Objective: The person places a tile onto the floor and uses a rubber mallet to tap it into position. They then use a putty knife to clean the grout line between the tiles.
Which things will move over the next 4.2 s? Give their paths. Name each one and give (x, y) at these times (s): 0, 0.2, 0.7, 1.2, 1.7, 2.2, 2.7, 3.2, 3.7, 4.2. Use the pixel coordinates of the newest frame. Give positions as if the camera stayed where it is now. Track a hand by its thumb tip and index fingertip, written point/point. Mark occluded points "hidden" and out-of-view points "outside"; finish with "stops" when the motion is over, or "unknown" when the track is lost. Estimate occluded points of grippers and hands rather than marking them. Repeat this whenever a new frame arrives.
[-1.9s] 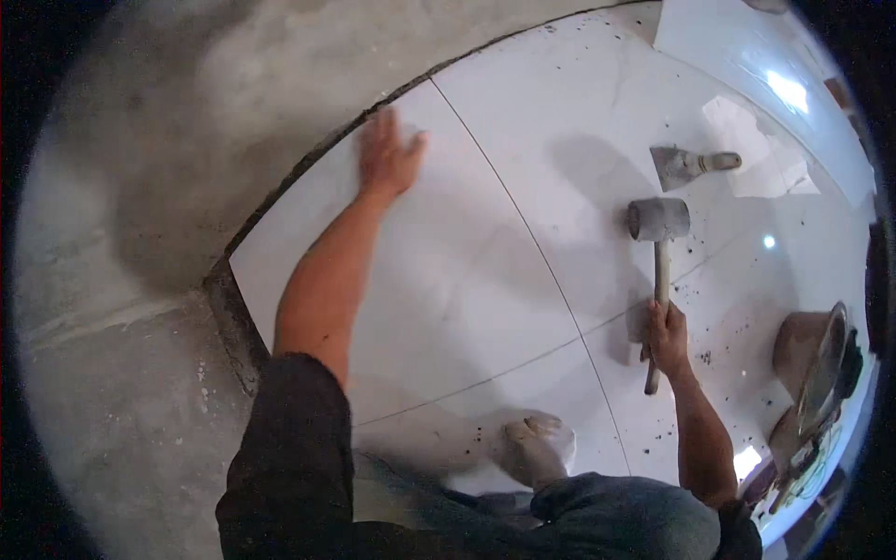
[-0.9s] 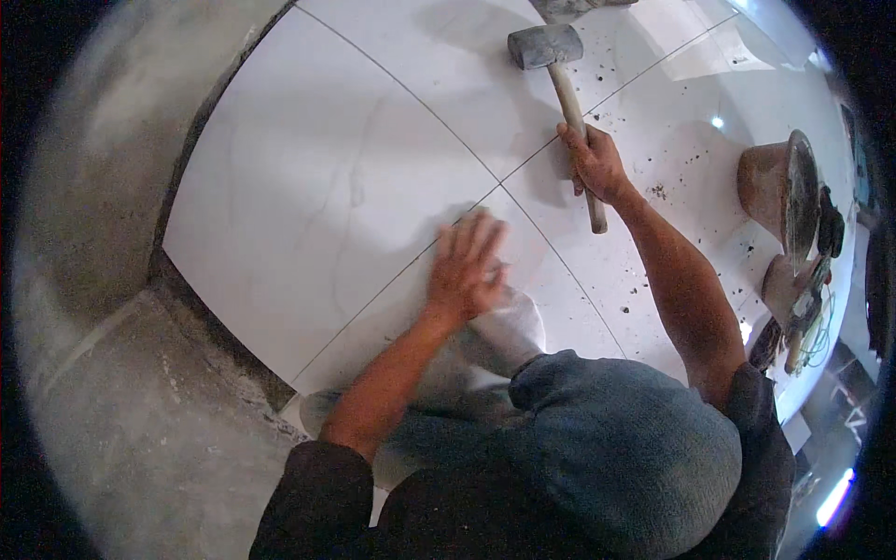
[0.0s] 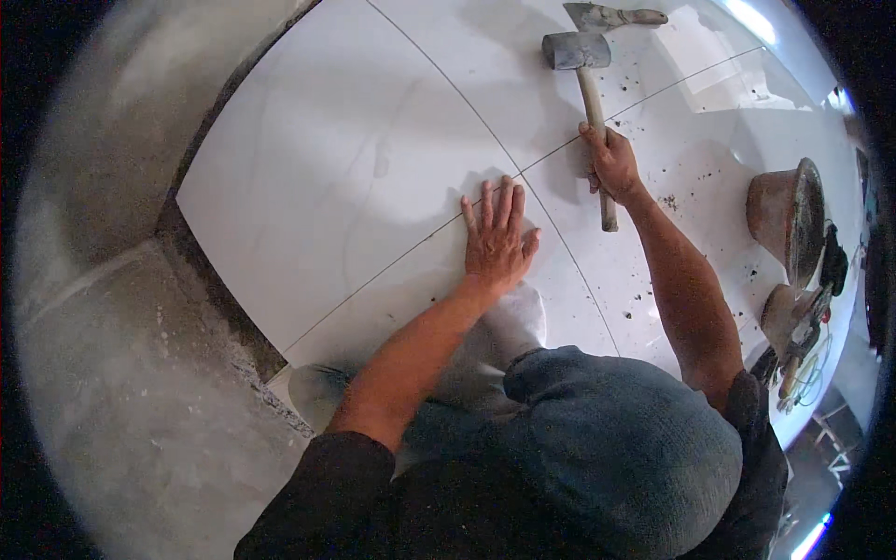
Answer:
rubber mallet with wooden handle: (591, 98) (590, 98) (592, 98) (597, 94) (608, 88) (608, 87) (603, 94) (596, 93) stops
right hand: (582, 125)/(588, 150) (582, 126)/(588, 151) (584, 126)/(585, 147) (596, 120)/(600, 139) (605, 113)/(605, 131) (609, 115)/(608, 125) (600, 118)/(603, 139) (590, 119)/(597, 143) (588, 121)/(593, 145) (586, 124)/(592, 148)

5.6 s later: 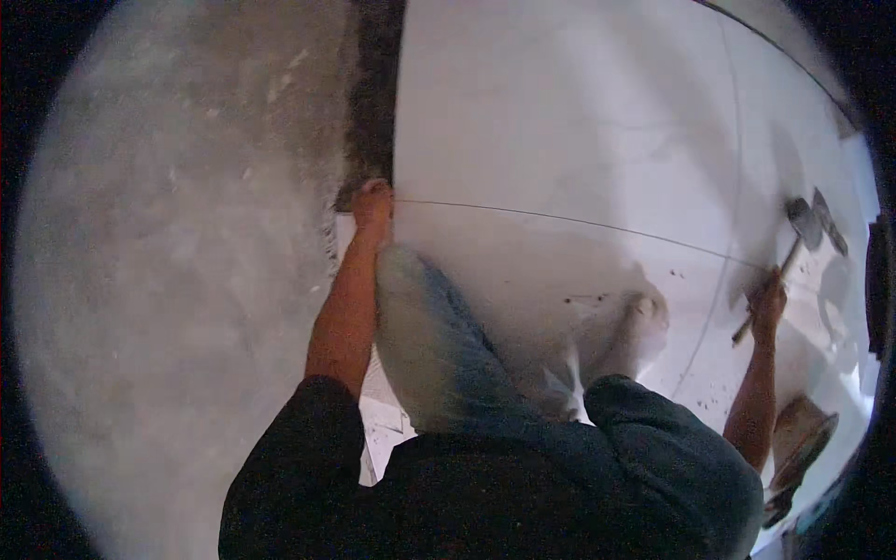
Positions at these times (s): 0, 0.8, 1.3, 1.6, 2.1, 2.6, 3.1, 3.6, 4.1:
rubber mallet with wooden handle: (791, 258) (791, 259) (541, 266) (523, 281) (522, 215) (545, 174) (527, 202) (545, 182) (499, 169)
left hand: (384, 187)/(385, 183) (404, 198)/(396, 197) (397, 202)/(388, 201) (393, 198)/(384, 198) (394, 198)/(387, 196) (399, 189)/(397, 194) (380, 146)/(386, 172) (386, 146)/(379, 174) (384, 149)/(387, 176)
right hand: (772, 273)/(766, 267) (770, 276)/(767, 268) (590, 297)/(600, 277) (564, 309)/(576, 285) (573, 251)/(572, 225) (577, 213)/(588, 196) (558, 234)/(564, 206) (575, 209)/(583, 188) (554, 175)/(563, 157)

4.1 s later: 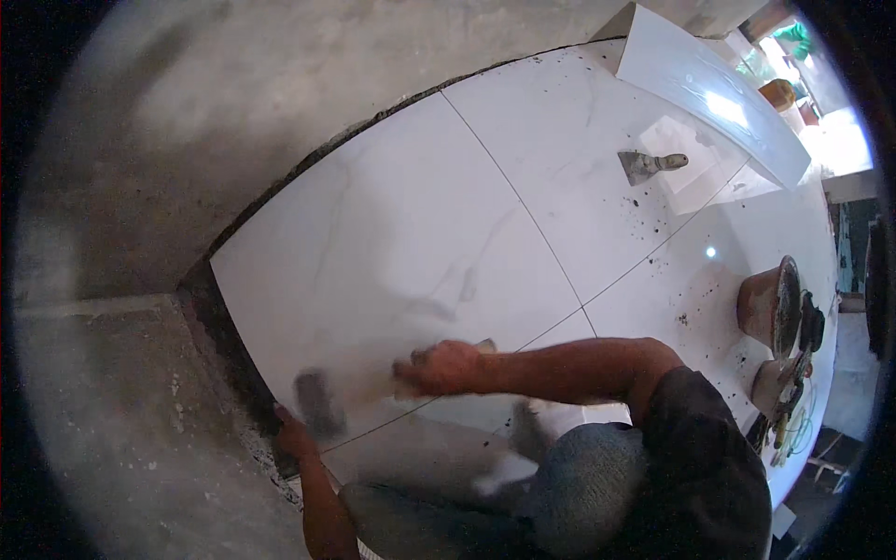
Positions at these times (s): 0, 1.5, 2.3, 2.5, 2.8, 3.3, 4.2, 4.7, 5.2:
rubber mallet with wooden handle: (367, 391) (380, 335) (689, 290) stops
putty knife: (652, 164) (652, 164) (652, 164) (652, 164) (647, 166) (637, 209) (592, 275) (581, 266) (582, 266)
left hand: (282, 407)/(299, 423) (215, 305)/(223, 306) (336, 406)/(311, 423) (314, 405)/(290, 418) (295, 427)/(273, 420) (307, 442)/(307, 441) stops
right hand: (402, 383)/(401, 357) (416, 363)/(424, 350) (696, 274)/(709, 271) (668, 196)/(676, 182) (656, 151)/(652, 153) (639, 198)/(636, 187) (586, 266)/(593, 253) (577, 269)/(584, 255) (578, 261)/(590, 252)

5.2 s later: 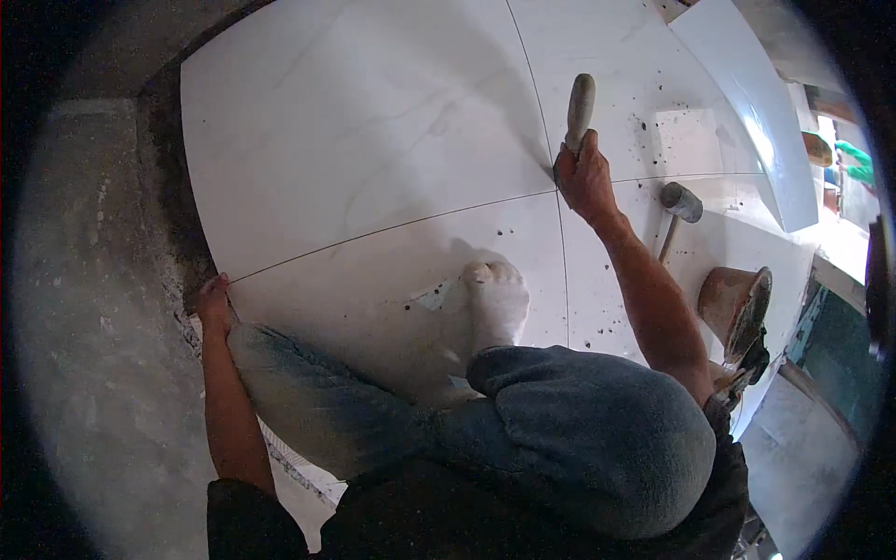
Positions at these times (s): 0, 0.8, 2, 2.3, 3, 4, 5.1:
putty knife: (575, 140) (576, 137) (638, 190) (638, 190) (630, 191) (529, 242) (475, 226)
left hand: (224, 275)/(221, 278) (221, 274)/(221, 277) (219, 261)/(207, 264) (254, 245)/(218, 240) (362, 246)/(314, 222) unknown
right hand: (568, 147)/(583, 143) (565, 147)/(579, 143) (455, 252)/(451, 207) (484, 254)/(481, 219) (619, 189)/(628, 195) (531, 248)/(526, 227) (504, 236)/(492, 218)

